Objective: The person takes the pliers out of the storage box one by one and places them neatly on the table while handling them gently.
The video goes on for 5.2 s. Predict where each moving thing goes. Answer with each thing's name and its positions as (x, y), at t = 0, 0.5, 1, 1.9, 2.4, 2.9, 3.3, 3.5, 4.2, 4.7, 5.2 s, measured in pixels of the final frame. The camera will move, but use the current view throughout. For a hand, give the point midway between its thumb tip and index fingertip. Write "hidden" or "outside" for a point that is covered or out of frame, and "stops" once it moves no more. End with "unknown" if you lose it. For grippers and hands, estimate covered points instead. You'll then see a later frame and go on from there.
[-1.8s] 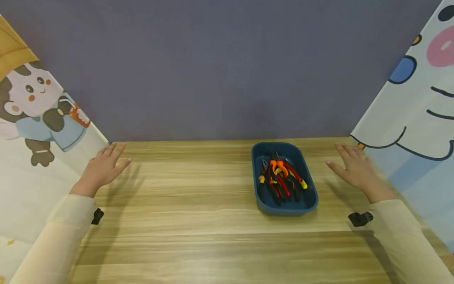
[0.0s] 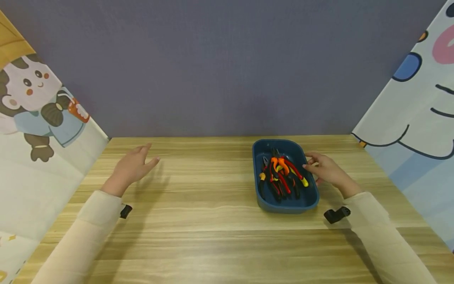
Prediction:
left hand: (155, 150) (165, 152) (179, 153) (209, 158) (225, 155) (244, 155) (261, 157) (268, 158) (285, 177) (291, 179) (292, 175)

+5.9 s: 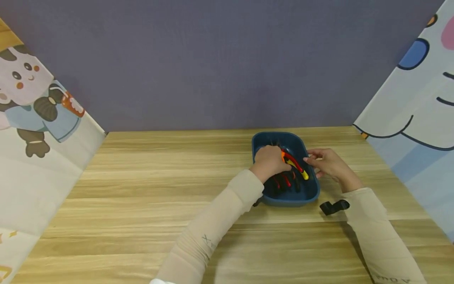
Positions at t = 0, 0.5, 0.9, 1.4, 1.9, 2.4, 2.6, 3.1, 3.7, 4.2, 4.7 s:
orange and black pliers: (282, 157) (282, 157) (282, 157) (282, 157) (281, 152) (278, 149) (274, 148) (264, 135) (255, 136) (249, 140) (245, 147)
left hand: (288, 168) (287, 169) (287, 169) (287, 167) (286, 165) (283, 165) (277, 166) (263, 154) (255, 154) (249, 156) (245, 161)
right hand: (309, 155) (308, 155) (309, 155) (309, 155) (309, 155) (309, 155) (309, 155) (309, 145) stops

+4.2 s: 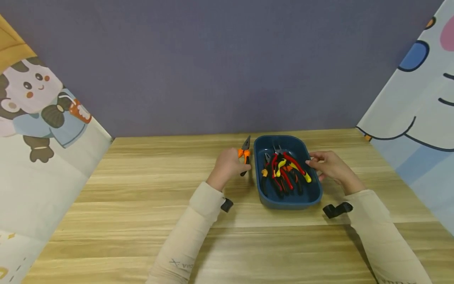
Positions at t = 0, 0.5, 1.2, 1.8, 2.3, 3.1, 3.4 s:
orange and black pliers: (243, 155) (240, 160) (239, 164) stops
left hand: (246, 168) (242, 172) (243, 174) (245, 177) stops

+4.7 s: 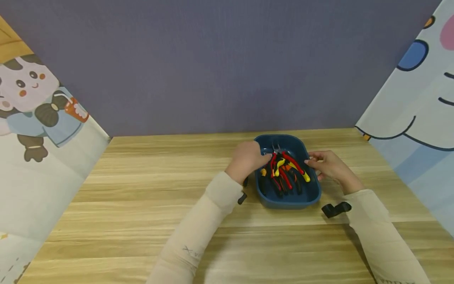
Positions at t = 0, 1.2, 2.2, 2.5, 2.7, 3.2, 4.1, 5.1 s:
red and black cutting pliers: (280, 158) (280, 158) (296, 186) (297, 186) (298, 187) (281, 172) (281, 167) (278, 168)
left hand: (267, 161) (293, 165) (300, 170) (299, 169) (299, 166) (298, 167) (295, 173) (290, 170)

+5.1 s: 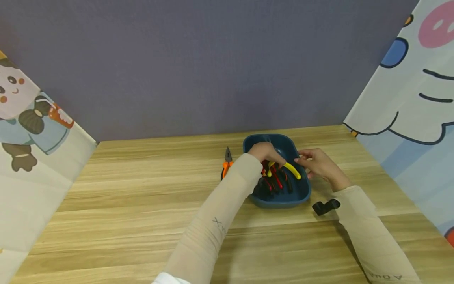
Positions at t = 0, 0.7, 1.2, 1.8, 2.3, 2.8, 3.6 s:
red and black cutting pliers: (268, 158) (269, 156) (267, 152) (266, 145) (254, 144) (239, 147) (217, 156)
left hand: (281, 163) (281, 160) (279, 156) (273, 151) (256, 155) (243, 162) (222, 168)

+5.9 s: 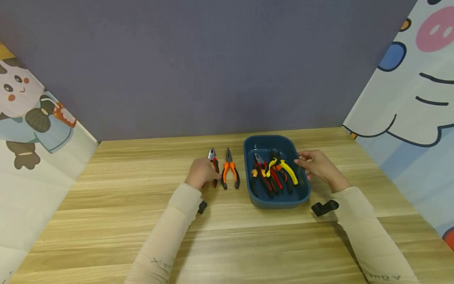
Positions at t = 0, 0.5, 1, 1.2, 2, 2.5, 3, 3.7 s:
left hand: (218, 179) (216, 179) (215, 172) (217, 168) (235, 162) (255, 164) (275, 175) (290, 175)

